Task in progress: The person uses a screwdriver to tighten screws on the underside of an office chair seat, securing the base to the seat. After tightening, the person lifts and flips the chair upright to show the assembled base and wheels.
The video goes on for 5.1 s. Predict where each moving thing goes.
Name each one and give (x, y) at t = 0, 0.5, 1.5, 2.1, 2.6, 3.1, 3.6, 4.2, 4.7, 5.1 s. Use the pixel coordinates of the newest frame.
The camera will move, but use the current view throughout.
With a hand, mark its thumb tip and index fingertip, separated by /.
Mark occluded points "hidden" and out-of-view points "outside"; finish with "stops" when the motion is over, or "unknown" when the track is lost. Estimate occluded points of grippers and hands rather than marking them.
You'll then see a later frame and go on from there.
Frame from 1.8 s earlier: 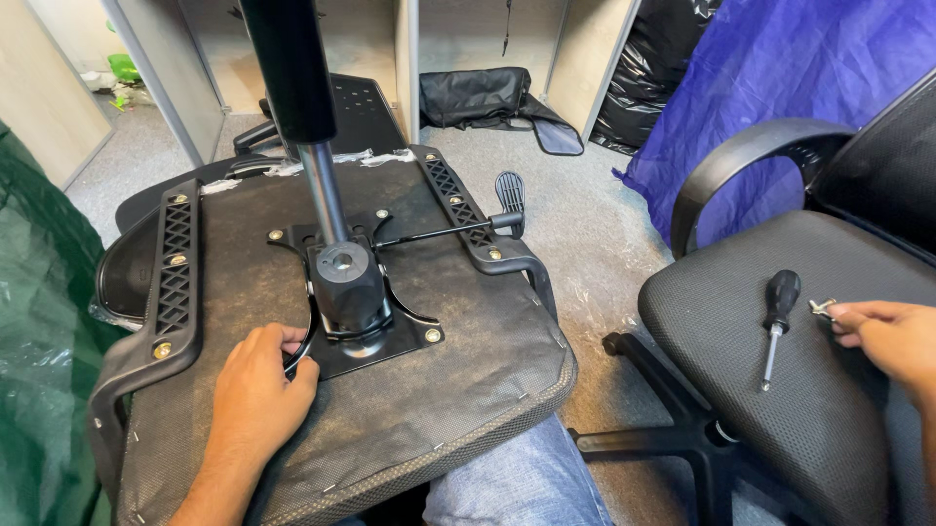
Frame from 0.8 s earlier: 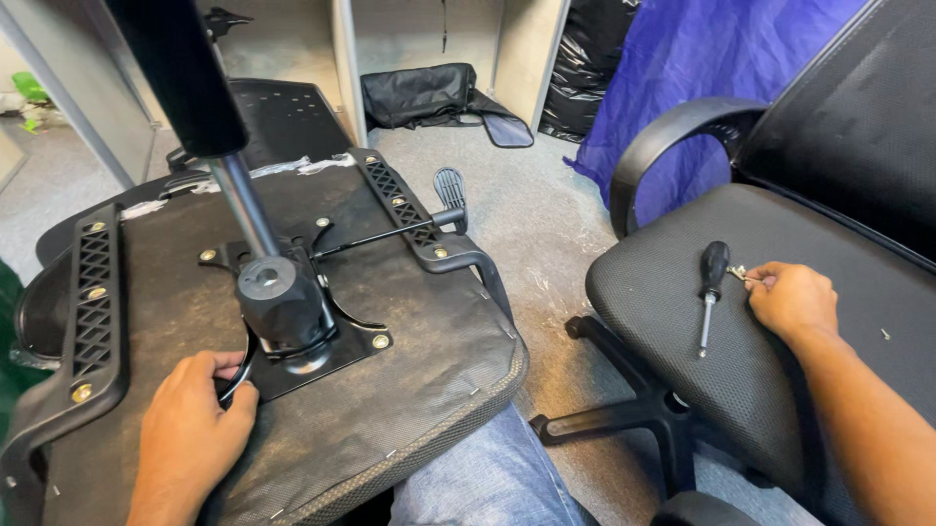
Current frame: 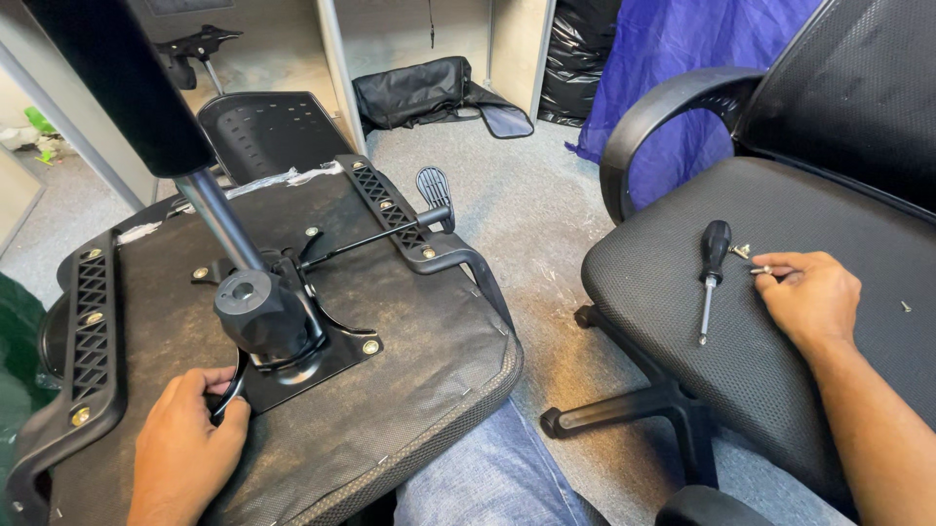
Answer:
brass bolt: hidden hidden (802, 311) (816, 305) hidden hidden hidden hidden (275, 434) (267, 434)
brass bolt: (760, 270) (769, 283) (787, 309) (787, 309) (787, 309) (787, 309) hidden hidden hidden hidden
brass washer: hidden (743, 270) (768, 281) hidden hidden hidden hidden hidden (276, 428) (272, 431)
left hand: (240, 400)/(228, 375) (240, 402)/(229, 374) (237, 408)/(226, 381) (240, 413)/(229, 386) (235, 424)/(226, 390) (220, 461)/(209, 405) (227, 447)/(214, 406) (238, 453)/(225, 434) (244, 453)/(198, 427) (241, 450)/(202, 430)
right hand: (763, 279)/(761, 261) (741, 282)/(741, 259) (767, 292)/(774, 283) (824, 293)/(818, 292) (789, 257)/(776, 255) (351, 388)/(347, 392) (227, 425)/(223, 427) (237, 437)/(237, 438) (297, 427)/(283, 420) (422, 325)/(418, 316)

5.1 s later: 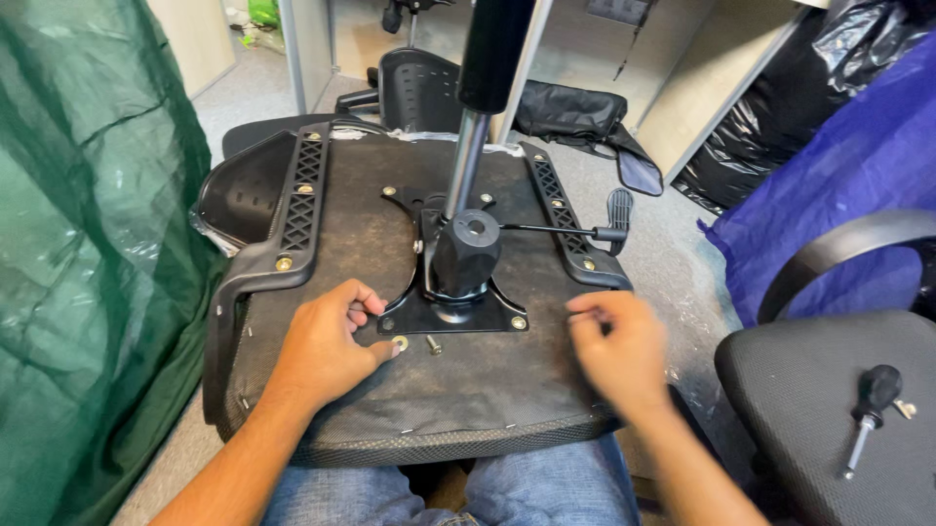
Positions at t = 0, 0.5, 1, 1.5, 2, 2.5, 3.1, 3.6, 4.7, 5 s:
black-handled screwdriver: (869, 415) (863, 420) (862, 412) (738, 301) (427, 224) (371, 241) (355, 253) (332, 262) (333, 241) (334, 240)
left hand: (395, 349)/(373, 317) (404, 359)/(402, 330) (405, 358)/(403, 345) (402, 360)/(383, 350) (384, 333)/(391, 310) (382, 325)/(386, 310) (380, 327)/(386, 312) (382, 327)/(383, 317) (380, 315)/(380, 310) (379, 317)/(379, 313)
right hand: (580, 318)/(579, 308) (842, 358)/(874, 346) (857, 347)/(881, 339) (762, 224)/(760, 203) (447, 178)/(461, 119) (380, 209)/(382, 146) (356, 230)/(348, 166) (325, 242)/(282, 182) (302, 184)/(284, 157) (298, 182)/(282, 153)

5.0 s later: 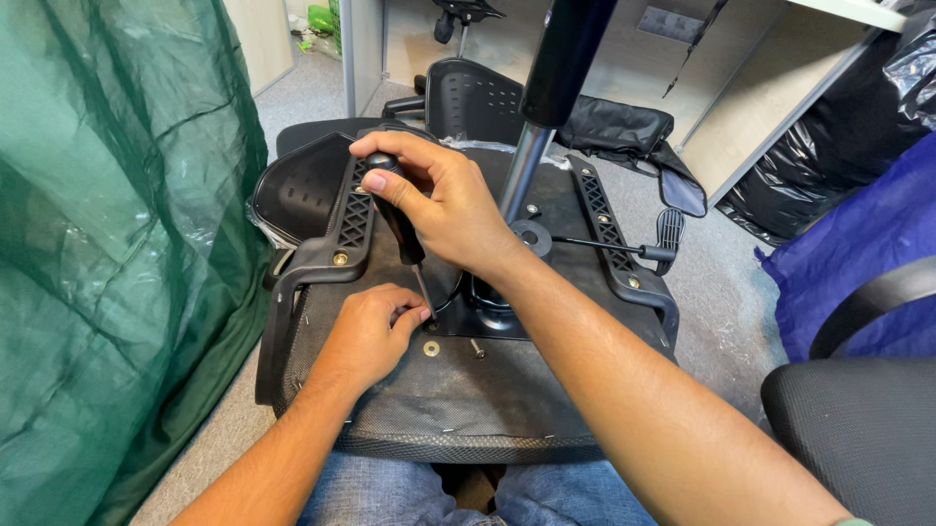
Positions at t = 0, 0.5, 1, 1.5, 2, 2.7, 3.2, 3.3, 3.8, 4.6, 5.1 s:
black-handled screwdriver: (407, 237) (394, 249) (413, 245) (441, 252) (368, 276) (361, 279) (356, 283) (354, 284) (429, 240) (461, 256) (444, 270)
left hand: (424, 313)/(423, 309) (423, 315)/(422, 313) (430, 337)/(423, 307) (430, 337)/(422, 310) (425, 336)/(412, 318) (428, 329)/(417, 310) (428, 333)/(418, 311) (429, 331)/(419, 311) (430, 338)/(418, 314) stops
right hand: (368, 179)/(356, 151) (345, 203)/(334, 186) (386, 140)/(381, 174) (429, 159)/(427, 195) (301, 212)/(342, 264) (286, 230)/(335, 275) (269, 234)/(314, 272) (266, 234)/(309, 271) (393, 157)/(409, 186) (451, 178)/(464, 208) (418, 214)/(437, 245)

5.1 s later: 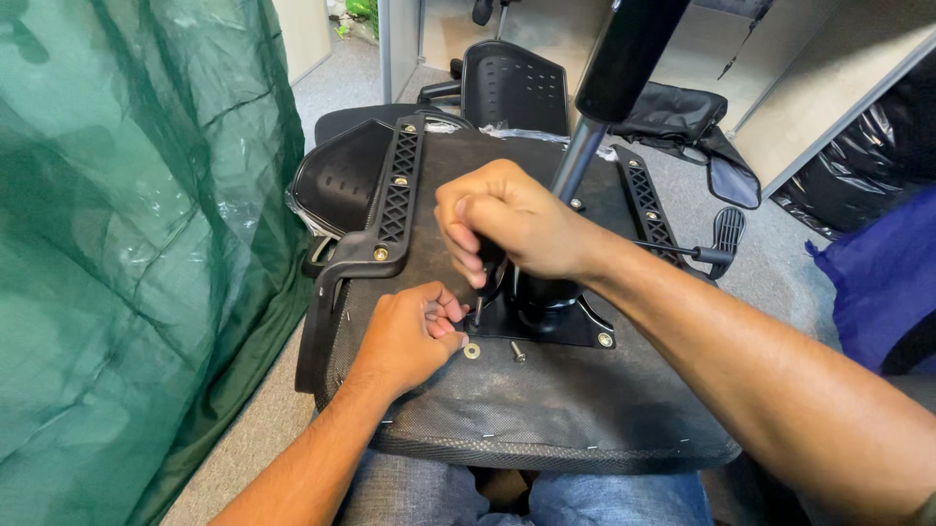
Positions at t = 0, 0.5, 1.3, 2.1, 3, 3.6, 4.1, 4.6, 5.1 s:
black-handled screwdriver: (488, 272) (482, 268) (500, 268) (494, 261) (571, 368) (617, 364) (617, 364) (593, 344) (594, 345)
brass bolt: (518, 352) (518, 352) (518, 352) (518, 352) (518, 352) (512, 353) (506, 346) (487, 352) (482, 342)
left hand: (462, 338)/(452, 323) (463, 337)/(451, 320) (462, 334)/(449, 321) (468, 341)/(460, 322) (469, 353)/(470, 341) (462, 356)/(468, 346) (455, 363)/(445, 338) (465, 350)/(451, 339) (475, 331)/(483, 320)
right hand: (466, 214)/(486, 248) (460, 217)/(476, 251) (488, 193)/(503, 234) (483, 176)/(486, 218) (531, 395)/(542, 383) (507, 369)/(521, 352) (505, 356)/(511, 350) (491, 365)/(495, 358) (487, 356)/(489, 350)

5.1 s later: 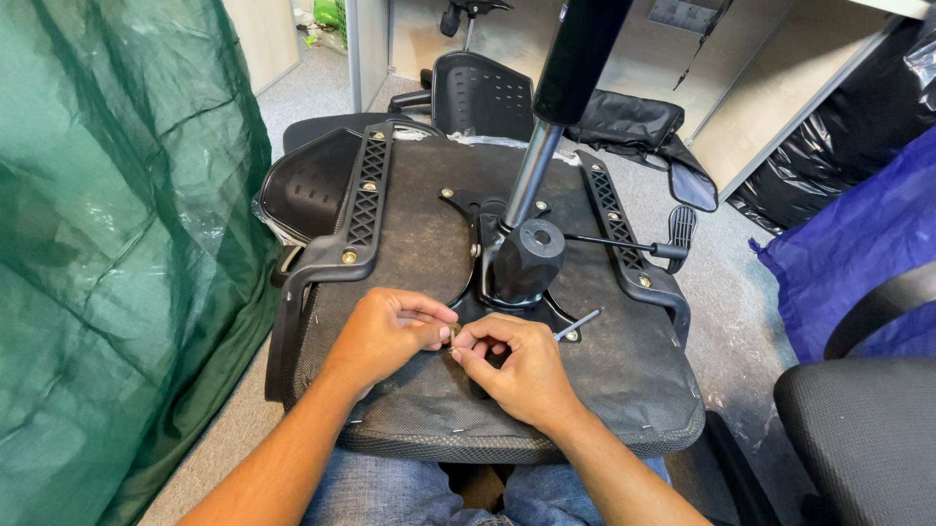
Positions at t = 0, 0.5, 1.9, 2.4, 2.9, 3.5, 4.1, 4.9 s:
black-handled screwdriver: (559, 336) (559, 335) (561, 339) (561, 337) (562, 335) (562, 338) (524, 360) (510, 218)
brass bolt: (452, 339) (452, 342) (446, 329) (440, 320) stops
right hand: (457, 353)/(459, 347) (457, 350)/(460, 342) (450, 340)/(461, 334) (458, 344)/(468, 341) (459, 347)/(466, 346) (457, 350)/(466, 347) (496, 422)/(473, 367) (524, 188)/(535, 121)

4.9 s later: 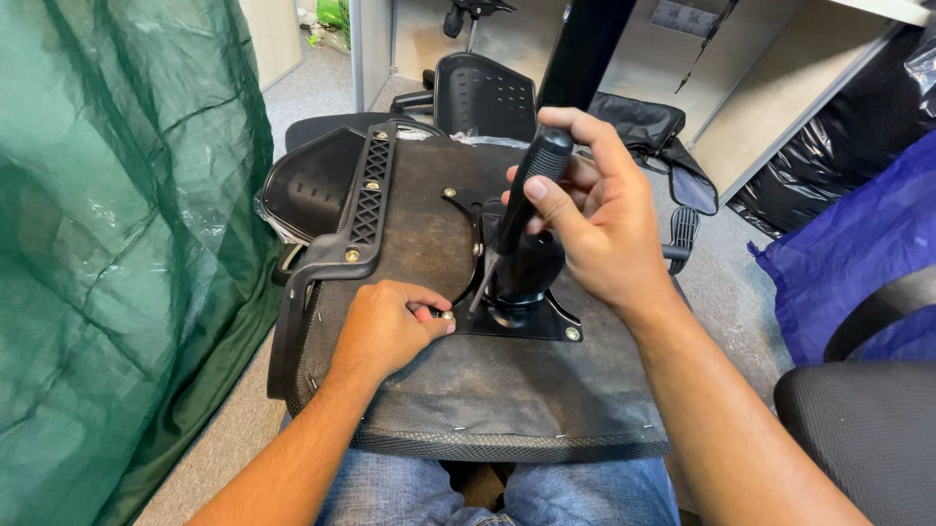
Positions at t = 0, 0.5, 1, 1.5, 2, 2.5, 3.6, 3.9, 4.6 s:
black-handled screwdriver: (515, 216) (483, 222) (459, 220) (436, 218) (421, 231) (429, 226) (425, 231) (434, 234) (449, 230)
right hand: (530, 187)/(542, 120) (490, 198)/(497, 130) (443, 204)/(447, 127) (429, 207)/(408, 114) (387, 211)/(375, 136) (405, 215)/(382, 138) (410, 198)/(375, 142) (394, 212)/(390, 160) (436, 192)/(419, 151)

